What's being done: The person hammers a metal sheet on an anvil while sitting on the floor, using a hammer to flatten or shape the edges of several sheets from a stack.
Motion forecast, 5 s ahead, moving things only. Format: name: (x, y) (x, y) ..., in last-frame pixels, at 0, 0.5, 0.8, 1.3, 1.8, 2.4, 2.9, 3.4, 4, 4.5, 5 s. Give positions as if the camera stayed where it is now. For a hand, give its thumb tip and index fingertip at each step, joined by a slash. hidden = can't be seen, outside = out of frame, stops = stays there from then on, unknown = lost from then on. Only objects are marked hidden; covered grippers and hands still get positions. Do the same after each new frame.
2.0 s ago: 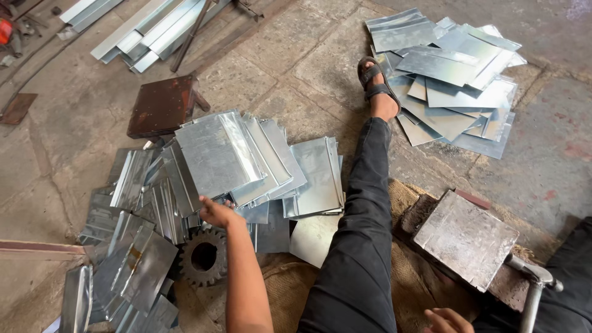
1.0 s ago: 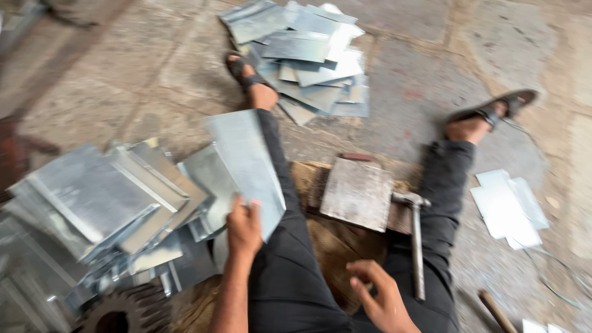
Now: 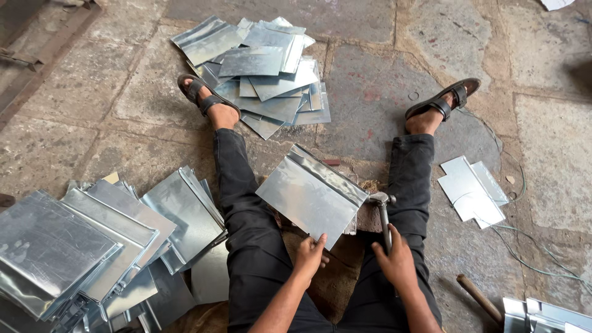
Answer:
shiny metal sheet with folded edge: (312, 195) (301, 193) (296, 179) (319, 157) (328, 168) (324, 164) (326, 162) (323, 159) (328, 158) (326, 159) (320, 160)
ball-peen hammer: (386, 229) (388, 230) (391, 227) (393, 221) (388, 234) (347, 241) (406, 259) (388, 203) (366, 223) (408, 237) (489, 263)
left hand: (324, 238)/(318, 239) (282, 231)/(281, 229) (271, 205)/(265, 200) (280, 165)/(283, 172) (298, 164)/(288, 168) (300, 162)/(281, 163) (295, 163)/(284, 162) (291, 160)/(284, 161) (296, 158)/(286, 157) (295, 162)/(287, 164) (290, 163)/(283, 163)
right hand: (377, 245)/(394, 224) (380, 244)/(395, 226) (385, 243)/(399, 226) (387, 242)/(402, 223) (382, 248)/(388, 235) (354, 257)/(355, 268) (416, 244)/(400, 239) (389, 262)/(389, 244) (382, 255)/(380, 267) (381, 248)/(372, 249) (481, 256)/(455, 240)

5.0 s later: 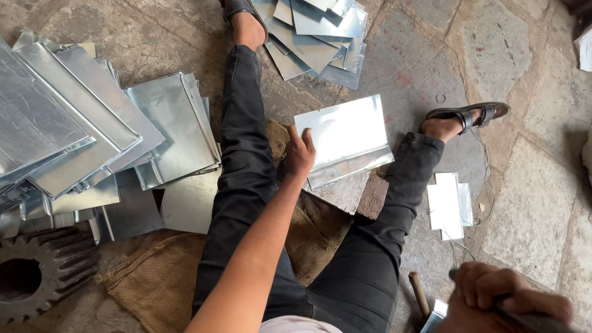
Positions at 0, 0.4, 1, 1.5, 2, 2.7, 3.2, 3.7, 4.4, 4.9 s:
shiny metal sheet with folded edge: (343, 141) (344, 144) (341, 142) (336, 145) (334, 151) (323, 156) (319, 159) (318, 159) (315, 158) (315, 154)
ball-peen hammer: (527, 319) (374, 212) (368, 209) (554, 319) (552, 255) (557, 268) (391, 209) outside (571, 327) (576, 277)
left hand: (310, 129)/(300, 126) (309, 130)/(298, 123) (307, 140)/(296, 135) (301, 146)/(291, 141) (298, 149)/(288, 143) (282, 153)/(274, 147) (276, 155)/(265, 147) (273, 158)/(265, 151) (269, 155)/(261, 148) (270, 151)/(265, 145)
right hand: (520, 309)/(491, 283) (385, 246)/(374, 253) (395, 249)/(384, 255) (517, 311)/(484, 280) (512, 285)/(480, 276) (523, 288)/(504, 276) (393, 243)/(382, 253) (469, 272)/(443, 265) (513, 289)/(491, 259) (555, 295)/(523, 283)

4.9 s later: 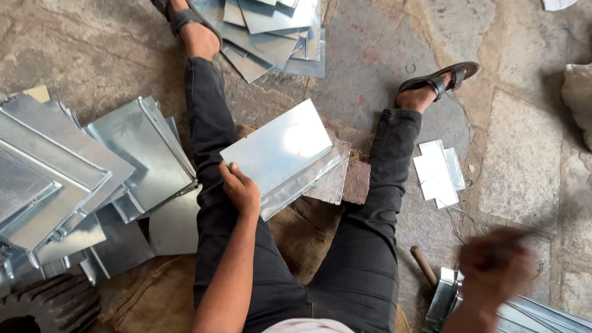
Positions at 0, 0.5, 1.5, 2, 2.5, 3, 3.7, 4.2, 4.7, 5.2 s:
ball-peen hammer: (536, 233) (372, 183) (540, 288) (360, 203) (518, 257) (526, 235) (434, 183) (509, 220) (371, 181) (353, 191)
right hand: (520, 254)/(491, 247) (375, 221)/(368, 230) (525, 291)/(488, 264) (369, 245)/(360, 252) (457, 246)/(432, 231) (493, 256)/(460, 236) (412, 220)/(391, 220) (493, 244)/(472, 226) (372, 204)/(368, 217) (358, 209)/(358, 222)

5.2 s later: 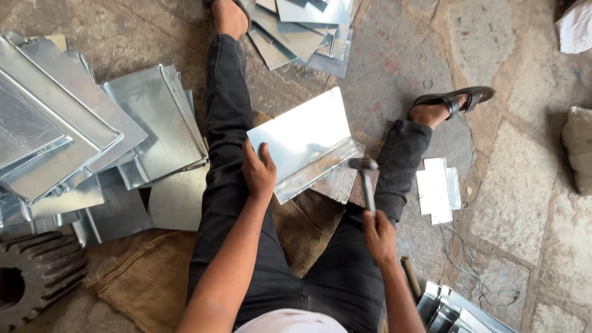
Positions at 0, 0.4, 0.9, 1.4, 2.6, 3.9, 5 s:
ball-peen hammer: (367, 190) (492, 235) (483, 203) (408, 177) (401, 173) (358, 196) (465, 204)
left hand: (265, 147)/(249, 136) (269, 147)/(250, 137) (271, 146)/(251, 137) (272, 149)/(254, 141) (271, 152)/(253, 145) (303, 188)/(289, 179) (303, 183)/(294, 178)
right hand: (371, 209)/(368, 221) (444, 245)/(415, 224) (439, 234)/(415, 229) (402, 217)/(386, 226) (389, 215)/(373, 224) (354, 210)/(350, 217) (443, 228)/(421, 226)

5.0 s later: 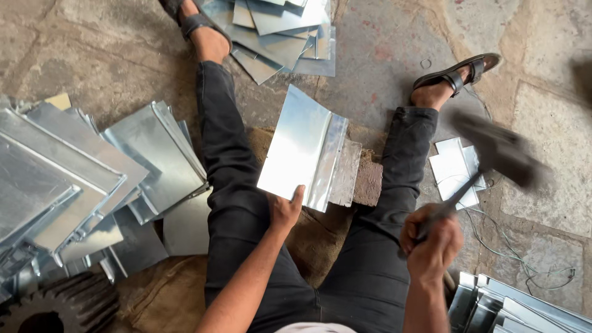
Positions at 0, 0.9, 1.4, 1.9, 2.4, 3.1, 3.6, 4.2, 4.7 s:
shiny metal sheet with folded edge: (302, 149) (297, 150) (301, 145) (302, 142) (300, 138) (302, 139) (315, 147) (300, 143) (299, 142)
ball-peen hammer: (462, 191) (366, 176) (356, 183) (358, 189) (355, 193) (393, 180) (379, 200) (385, 197) (356, 184)
right hand: (442, 220)/(420, 220) (372, 195)/(366, 208) (362, 204)/(363, 215) (360, 207)/(365, 215) (362, 211)/(364, 221) (383, 213)/(372, 222) (370, 219)/(363, 220) (378, 218)/(372, 203) (370, 204)/(366, 198)

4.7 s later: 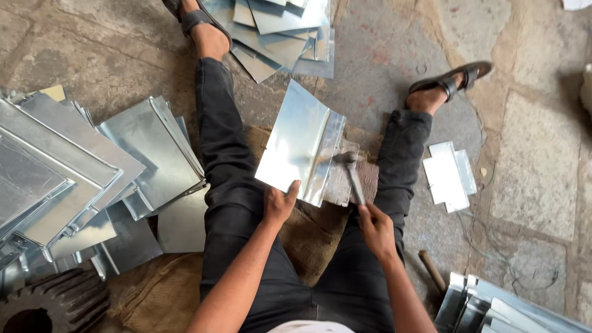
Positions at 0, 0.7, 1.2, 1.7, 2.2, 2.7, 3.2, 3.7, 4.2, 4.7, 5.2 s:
shiny metal sheet with folded edge: (301, 143) (306, 127) (301, 124) (302, 127) (300, 127) (296, 128) (300, 127) (302, 125) (300, 128) (295, 126) (302, 130)
ball-peen hammer: (356, 185) (404, 181) (384, 172) (369, 177) (355, 185) (352, 189) (347, 196) (348, 208) (340, 209) (342, 192) (347, 199)
left hand: (299, 182)/(292, 184) (300, 164)/(285, 159) (295, 160)/(283, 149) (297, 160)/(284, 147) (296, 161)/(283, 149) (293, 161)/(281, 151) (296, 163)/(286, 154) (298, 165)/(284, 161) (295, 165)/(284, 160) stops
right hand: (369, 205)/(365, 199) (406, 222)/(395, 210) (384, 205)/(374, 209) (375, 201)/(371, 192) (363, 209)/(358, 200) (361, 214)/(357, 204) (357, 221)/(351, 215) (358, 227)/(357, 231) (354, 230)/(355, 215) (353, 220)/(352, 210) (360, 223)/(363, 210)

